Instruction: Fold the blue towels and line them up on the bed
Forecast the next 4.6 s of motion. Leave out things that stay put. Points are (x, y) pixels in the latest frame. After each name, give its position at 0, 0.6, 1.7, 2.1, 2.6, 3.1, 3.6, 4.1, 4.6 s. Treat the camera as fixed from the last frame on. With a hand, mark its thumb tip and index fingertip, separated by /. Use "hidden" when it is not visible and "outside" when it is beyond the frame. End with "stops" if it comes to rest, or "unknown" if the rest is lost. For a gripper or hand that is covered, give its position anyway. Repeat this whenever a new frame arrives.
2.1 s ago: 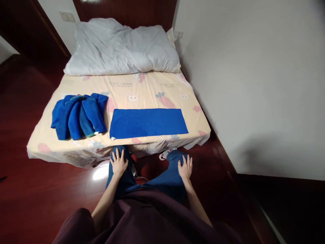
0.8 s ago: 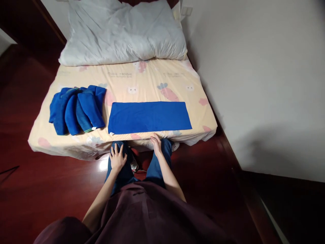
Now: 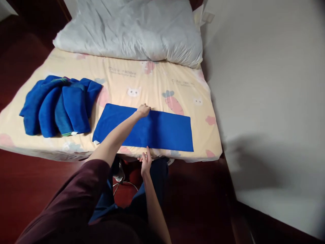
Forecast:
blue towel: (146, 129) (146, 128) (150, 129) (150, 126) (111, 204) (129, 164) (133, 115) (134, 131) (134, 131)
left hand: (149, 111)/(150, 111) (153, 109)/(151, 108) (145, 83)/(141, 81) (79, 49)/(84, 36) outside/(15, 167) (82, 121)/(84, 112) (96, 127)/(98, 120) (110, 144)/(109, 139) (110, 146)/(109, 141)
right hand: (143, 152)/(147, 146) (143, 151)/(147, 146) (188, 149)/(188, 140) (260, 121)/(257, 109) (210, 218)/(209, 183) (180, 134)/(187, 128) (164, 136)/(167, 132) (151, 149)/(156, 148) (153, 152)/(156, 149)

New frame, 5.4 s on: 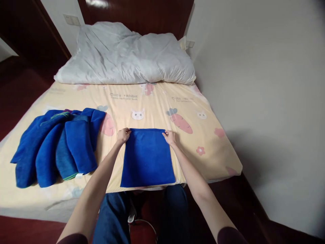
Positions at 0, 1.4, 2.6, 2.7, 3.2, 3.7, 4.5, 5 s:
left hand: (130, 131)/(130, 131) (141, 136)/(138, 129) (120, 219)/(123, 202) (120, 220)/(123, 204) (120, 214)/(124, 204) (125, 185)/(132, 176) (120, 186)/(128, 177) (121, 191)/(127, 181)
right hand: (162, 133)/(164, 135) (155, 135)/(157, 129) (186, 208)/(181, 202) (194, 212)/(189, 207) (198, 209)/(193, 205) (179, 190)/(174, 181) (176, 182)/(169, 177) (173, 187)/(165, 181)

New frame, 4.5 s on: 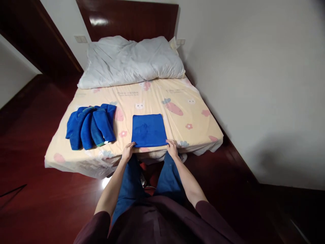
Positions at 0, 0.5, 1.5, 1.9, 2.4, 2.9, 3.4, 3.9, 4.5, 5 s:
blue towel: (148, 130) (148, 135) (150, 134) (150, 133) (150, 134) (149, 134) (149, 133) (149, 134) (150, 137) (150, 137)

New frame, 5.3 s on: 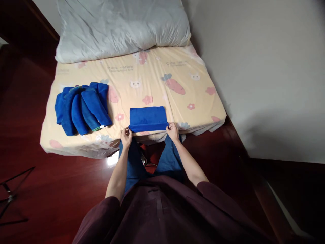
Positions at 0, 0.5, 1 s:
left hand: (130, 130)/(129, 128) (136, 132)/(135, 125) (131, 131)/(133, 123)
right hand: (168, 126)/(168, 123) (163, 129)/(161, 124) (168, 127)/(163, 122)

